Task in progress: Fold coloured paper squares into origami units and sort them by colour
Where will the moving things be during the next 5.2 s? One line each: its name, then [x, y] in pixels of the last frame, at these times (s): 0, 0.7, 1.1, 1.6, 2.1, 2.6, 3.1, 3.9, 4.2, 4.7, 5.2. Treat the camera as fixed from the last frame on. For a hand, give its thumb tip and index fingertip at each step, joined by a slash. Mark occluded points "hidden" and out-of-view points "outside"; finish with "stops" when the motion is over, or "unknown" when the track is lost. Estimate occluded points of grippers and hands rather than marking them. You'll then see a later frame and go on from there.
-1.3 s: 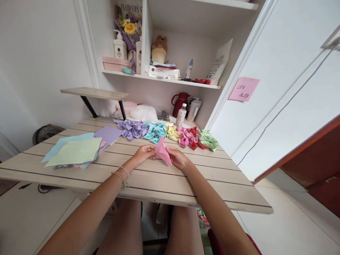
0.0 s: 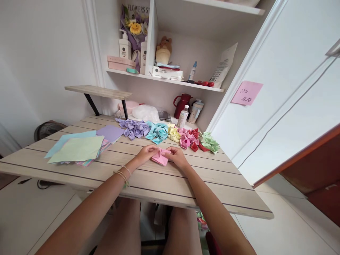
pink origami paper: [161, 157] [162, 151] [164, 151] [163, 153] [162, 153] [161, 151] [163, 148] [162, 155] [162, 152] [160, 151] [162, 148]
left hand: [160, 151]/[159, 153] [159, 150]/[158, 148] [160, 153]/[158, 150] [161, 152]/[160, 152] [158, 148]/[157, 153] [157, 147]/[155, 152] [161, 152]/[159, 151] [164, 161]/[160, 155] [163, 159]/[160, 154] [161, 154]/[158, 149] [161, 155]/[160, 150]
right hand: [164, 155]/[164, 155] [168, 149]/[167, 152] [167, 150]/[166, 150] [168, 148]/[167, 147] [168, 148]/[167, 150] [166, 153]/[164, 150] [169, 147]/[168, 150] [164, 151]/[164, 147] [162, 154]/[161, 148] [163, 152]/[161, 150] [166, 152]/[161, 148]

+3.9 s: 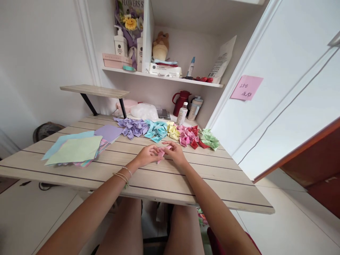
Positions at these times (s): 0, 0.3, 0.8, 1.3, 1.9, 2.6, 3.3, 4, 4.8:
pink origami paper: [161, 154] [161, 151] [159, 149] [161, 147] [161, 151] stops
left hand: [163, 159]/[160, 154] [162, 158]/[159, 152] [160, 152]/[157, 147] [161, 154]/[159, 148] [160, 148]/[161, 142] [161, 152]/[161, 148] [159, 147]/[159, 148] [158, 149]/[160, 148] [159, 153]/[160, 149]
right hand: [163, 149]/[163, 145] [161, 152]/[160, 147] [162, 151]/[160, 149] [165, 150]/[160, 147] [165, 150]/[163, 154] [163, 151]/[161, 148] [166, 147]/[165, 147] [162, 152]/[161, 148] [163, 152]/[160, 148]

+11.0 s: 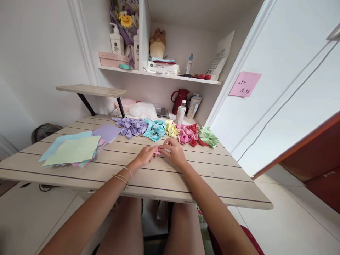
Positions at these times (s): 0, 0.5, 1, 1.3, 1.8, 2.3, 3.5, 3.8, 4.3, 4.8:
pink origami paper: [157, 152] [158, 150] [159, 150] [158, 150] [161, 147] [159, 150] [155, 145] [157, 147] [184, 136] hidden
left hand: [157, 146]/[158, 156] [156, 147]/[156, 156] [155, 146]/[156, 156] [155, 146]/[156, 156] [162, 156]/[161, 147] [162, 157]/[161, 150] [157, 147]/[155, 143] [160, 152]/[156, 141] [145, 154]/[147, 145] [81, 167]/[92, 161]
right hand: [160, 150]/[159, 148] [161, 150]/[161, 150] [161, 151]/[160, 151] [162, 151]/[160, 151] [164, 147]/[163, 148] [162, 151]/[161, 152] [164, 148]/[161, 145] [164, 149]/[163, 148] [187, 138]/[187, 131] [176, 143]/[174, 140]

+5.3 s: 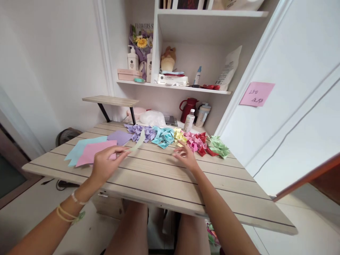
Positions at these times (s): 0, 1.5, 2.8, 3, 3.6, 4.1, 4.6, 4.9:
light green paper square: [138, 144] [164, 149] [176, 147] [174, 147] [170, 150] [167, 154] stops
left hand: [127, 153]/[126, 151] [161, 149]/[159, 145] [166, 157]/[166, 153] [165, 154]/[165, 152] [167, 158]/[167, 156] [163, 151]/[166, 151] [168, 157]/[170, 150] [167, 158]/[167, 147]
right hand: [175, 155]/[177, 142] [175, 154]/[175, 147] [174, 158]/[174, 147] [174, 158]/[173, 151] [173, 156]/[175, 145] [174, 157]/[173, 154] stops

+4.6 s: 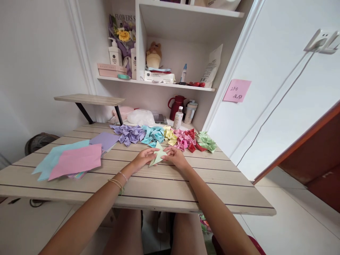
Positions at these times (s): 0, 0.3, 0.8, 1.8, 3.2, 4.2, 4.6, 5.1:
left hand: [158, 158]/[160, 150] [157, 159]/[157, 147] [159, 161]/[157, 147] [159, 159]/[160, 150] [156, 157]/[156, 152] [155, 154]/[156, 153] [155, 153]/[155, 154] [154, 151]/[153, 150]

